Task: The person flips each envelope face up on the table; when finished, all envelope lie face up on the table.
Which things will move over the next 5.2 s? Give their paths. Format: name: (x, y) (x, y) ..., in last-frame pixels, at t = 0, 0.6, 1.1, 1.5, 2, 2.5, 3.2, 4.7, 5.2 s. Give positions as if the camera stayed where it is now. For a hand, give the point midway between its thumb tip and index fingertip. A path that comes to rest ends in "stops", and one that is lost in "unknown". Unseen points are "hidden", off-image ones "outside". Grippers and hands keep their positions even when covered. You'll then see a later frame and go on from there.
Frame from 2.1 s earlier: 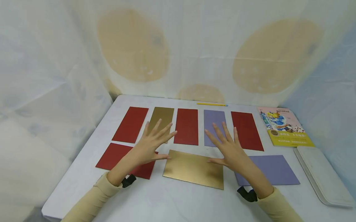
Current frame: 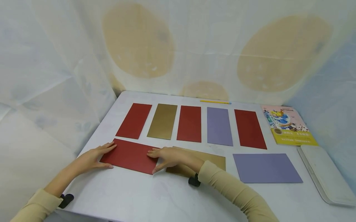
red envelope: (130, 156) (128, 156) (128, 156) (129, 156) (132, 153) (133, 148) (139, 149) (134, 157) (134, 158)
left hand: (116, 156) (111, 156) (107, 154) (107, 154) (107, 149) (112, 142) (121, 139) (121, 153) (121, 151)
right hand: (151, 163) (151, 161) (150, 162) (151, 162) (154, 154) (156, 142) (161, 140) (161, 155) (162, 156)

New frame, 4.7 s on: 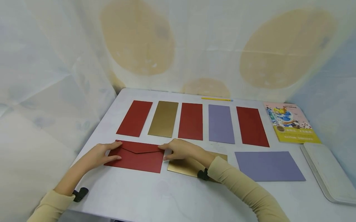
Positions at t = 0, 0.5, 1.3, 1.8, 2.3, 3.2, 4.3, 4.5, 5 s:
left hand: (122, 151) (122, 150) (146, 152) (165, 155) (181, 164) (177, 164) (179, 161) (180, 160) (181, 155)
right hand: (162, 154) (163, 155) (181, 153) (203, 155) (220, 162) (224, 169) (228, 171) (229, 173) (233, 164)

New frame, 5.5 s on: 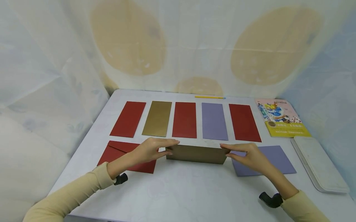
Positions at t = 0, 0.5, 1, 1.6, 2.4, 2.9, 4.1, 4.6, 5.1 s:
gold envelope: (197, 154) (196, 152) (195, 156) (196, 161) stops
left hand: (175, 148) (177, 142) (177, 144) (179, 147) (175, 157) (176, 156) (225, 167) (242, 172) (242, 168)
right hand: (225, 152) (224, 145) (220, 148) (220, 153) (221, 161) (221, 161) (251, 160) (273, 153) (277, 148)

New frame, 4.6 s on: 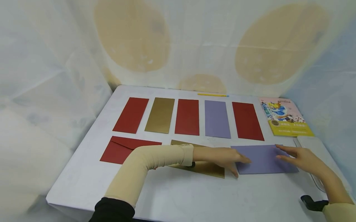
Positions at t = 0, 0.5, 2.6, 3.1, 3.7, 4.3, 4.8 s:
purple envelope: (264, 159) (264, 159) (267, 156) (266, 152) (263, 150) (262, 160) (262, 162)
left hand: (245, 170) (244, 166) (241, 156) (244, 144) (241, 140) (237, 149) (237, 153)

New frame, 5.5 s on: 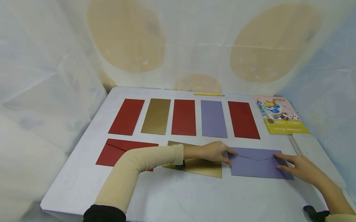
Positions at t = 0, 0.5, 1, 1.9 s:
left hand: (235, 160) (237, 155) (238, 145) (242, 129)
right hand: (275, 162) (274, 151) (269, 140) (256, 124)

